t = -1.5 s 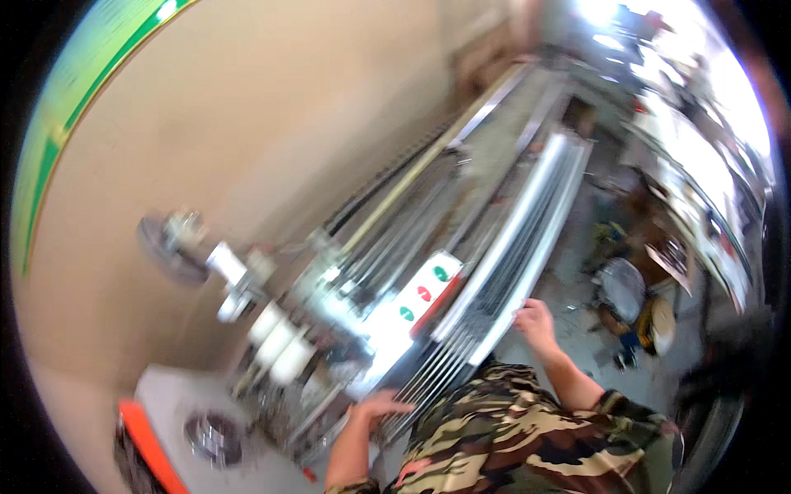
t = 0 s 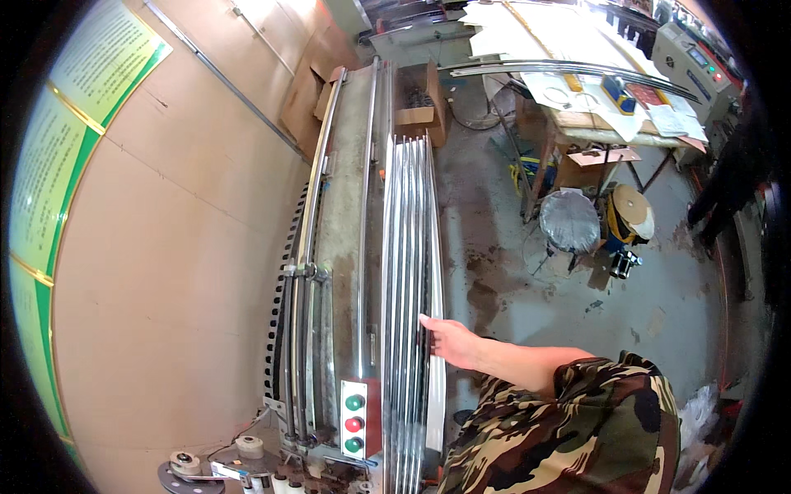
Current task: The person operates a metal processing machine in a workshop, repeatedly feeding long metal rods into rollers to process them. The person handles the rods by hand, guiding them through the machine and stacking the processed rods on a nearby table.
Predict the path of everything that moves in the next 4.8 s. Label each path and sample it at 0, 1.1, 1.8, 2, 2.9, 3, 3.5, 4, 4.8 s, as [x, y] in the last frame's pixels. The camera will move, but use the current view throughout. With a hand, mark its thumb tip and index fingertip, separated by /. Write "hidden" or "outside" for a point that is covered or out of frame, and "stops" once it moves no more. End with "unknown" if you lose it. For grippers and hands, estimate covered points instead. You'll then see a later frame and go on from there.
bundle of long metal rods: [407, 315] [513, 127] [582, 40] [573, 37] [585, 57] [586, 54] [570, 47] [565, 47] [548, 38]
left hand: [411, 447]/[409, 444] [424, 284]/[424, 283] [453, 96]/[451, 105] [437, 92]/[441, 94] [480, 47]/[488, 54] [481, 51]/[487, 57] [486, 71]/[483, 80] [427, 67]/[426, 72] [461, 53]/[473, 40]
right hand: [423, 315]/[412, 327] [523, 117]/[475, 116] [592, 53]/[572, 48] [602, 39]/[582, 35] [624, 52]/[642, 78] [620, 49]/[641, 70] [584, 68]/[588, 66] [569, 93]/[574, 83] [543, 52]/[552, 42]

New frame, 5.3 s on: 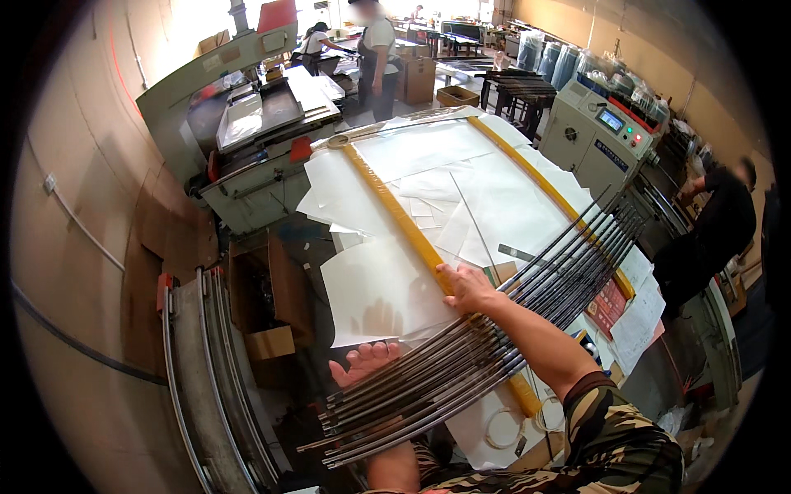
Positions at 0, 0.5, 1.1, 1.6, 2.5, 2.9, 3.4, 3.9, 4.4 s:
bundle of long metal rods: [498, 315] [492, 332] [496, 328] [501, 319] [483, 313] [480, 311] [484, 303] [556, 252] [556, 252]
long yellow bar: [439, 272] [436, 287] [443, 306] [443, 306] [434, 301] stops
thin whitish tape roll: [504, 429] [504, 429] [493, 441] [548, 409] [556, 380] stops
left hand: [330, 364]/[352, 361] [331, 364]/[353, 363] [323, 358]/[338, 355] [324, 355]/[340, 352] [324, 356]/[339, 353] [321, 353]/[336, 348] [316, 373]/[331, 357] [342, 440]/[352, 437] [429, 457]/[432, 456]
right hand: [446, 301]/[440, 265] [429, 308]/[430, 269] [497, 465]/[492, 461] [546, 400]/[546, 396] [500, 433]/[508, 414] [498, 437]/[509, 415] [550, 425]/[557, 416] [558, 435]/[557, 424] outside

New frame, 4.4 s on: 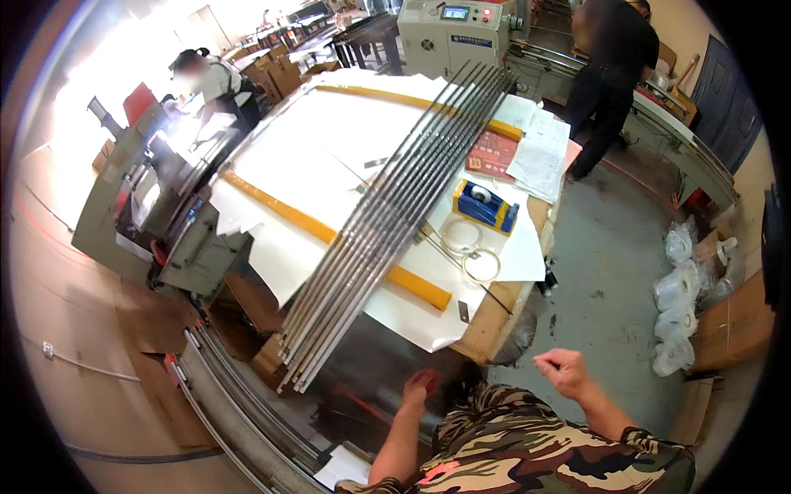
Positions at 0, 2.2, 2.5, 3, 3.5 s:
left hand: [427, 371]/[432, 370] [565, 170]/[562, 161] [618, 164]/[614, 154] [480, 85]/[461, 79] [442, 102]/[434, 108]
right hand: [539, 361]/[535, 358] [639, 215]/[634, 213] [642, 174]/[638, 173] [599, 129]/[595, 130] [537, 98]/[533, 100]

